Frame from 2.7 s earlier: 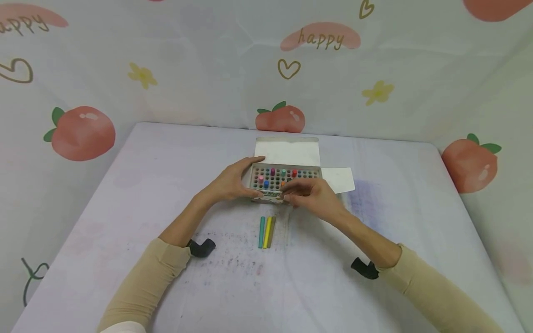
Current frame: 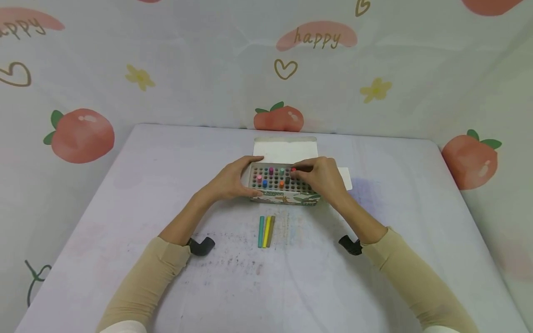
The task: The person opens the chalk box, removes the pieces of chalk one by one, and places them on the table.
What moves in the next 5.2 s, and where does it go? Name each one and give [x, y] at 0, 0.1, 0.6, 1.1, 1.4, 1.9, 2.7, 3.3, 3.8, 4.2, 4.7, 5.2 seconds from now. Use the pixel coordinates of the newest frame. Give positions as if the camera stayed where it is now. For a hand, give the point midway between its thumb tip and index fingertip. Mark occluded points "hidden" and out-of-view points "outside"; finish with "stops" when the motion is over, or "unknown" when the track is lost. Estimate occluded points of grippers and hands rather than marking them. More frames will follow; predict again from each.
red chalk stick: [293, 172] [293, 171] [291, 168] [295, 168] [295, 179] [290, 197] [281, 224] [276, 233] stops
right hand: [289, 172] [290, 171] [290, 164] [297, 160] [296, 168] [291, 184] [280, 211] [275, 220] [276, 221] [281, 211] [283, 195] [289, 179]

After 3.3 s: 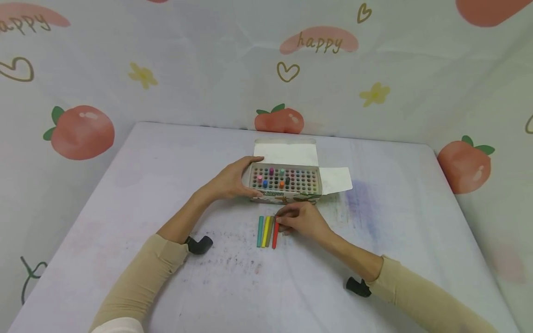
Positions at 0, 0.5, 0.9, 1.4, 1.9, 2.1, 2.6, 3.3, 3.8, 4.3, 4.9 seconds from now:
right hand: [274, 220] [275, 221] [280, 212] [284, 195] [290, 180] [290, 178] [289, 178] [284, 182] [284, 180] [288, 171] [290, 167]

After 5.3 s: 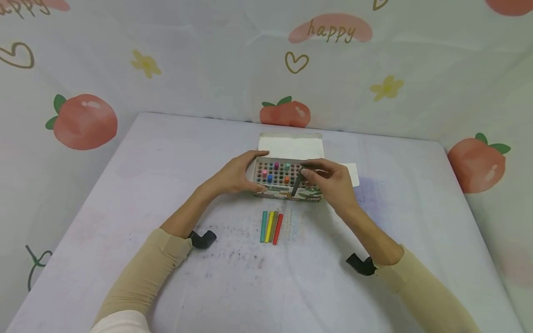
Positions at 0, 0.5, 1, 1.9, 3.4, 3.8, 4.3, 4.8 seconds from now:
dark green-black chalk stick: [297, 183] [297, 198] [292, 215] [285, 230] stops
right hand: [300, 169] [300, 183] [292, 201] [287, 216] [293, 180] [297, 172] [289, 176] [285, 181]

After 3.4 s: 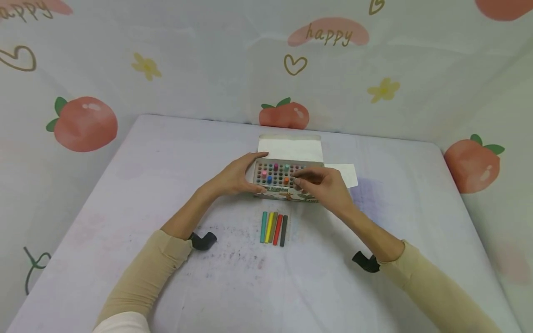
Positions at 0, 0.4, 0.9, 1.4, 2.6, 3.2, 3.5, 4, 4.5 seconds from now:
orange chalk stick: [286, 181] [286, 181] [286, 181] [286, 181] [287, 178] [289, 176] [291, 175] [296, 186] [298, 200]
right hand: [293, 180] [296, 172] [288, 176] [284, 182] [282, 179] [288, 168] [289, 167] [293, 175] [295, 189]

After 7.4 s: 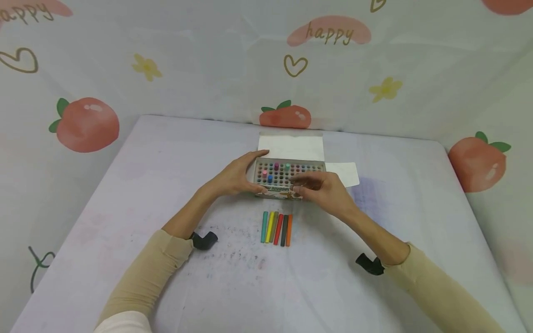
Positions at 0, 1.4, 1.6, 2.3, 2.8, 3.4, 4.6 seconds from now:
mint green chalk stick: [287, 167] [287, 167] [288, 167] [288, 168] [290, 164] [295, 163] [302, 200]
right hand: [291, 187] [285, 168] [284, 168] [284, 168] [287, 161] [295, 156] [303, 188]

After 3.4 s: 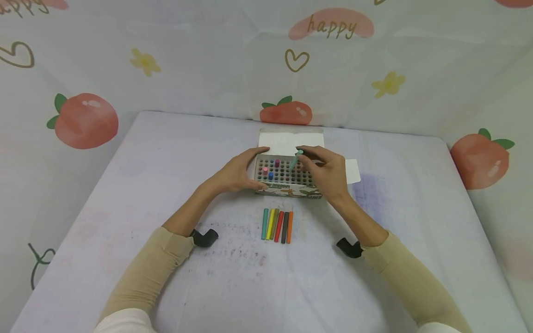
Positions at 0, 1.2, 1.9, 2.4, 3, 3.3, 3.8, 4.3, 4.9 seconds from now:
mint green chalk stick: [297, 160] [303, 198] [300, 216] [296, 226] stops
right hand: [296, 153] [304, 185] [298, 203] [297, 213] [296, 216] [297, 215] [297, 201] [296, 182] [290, 165]

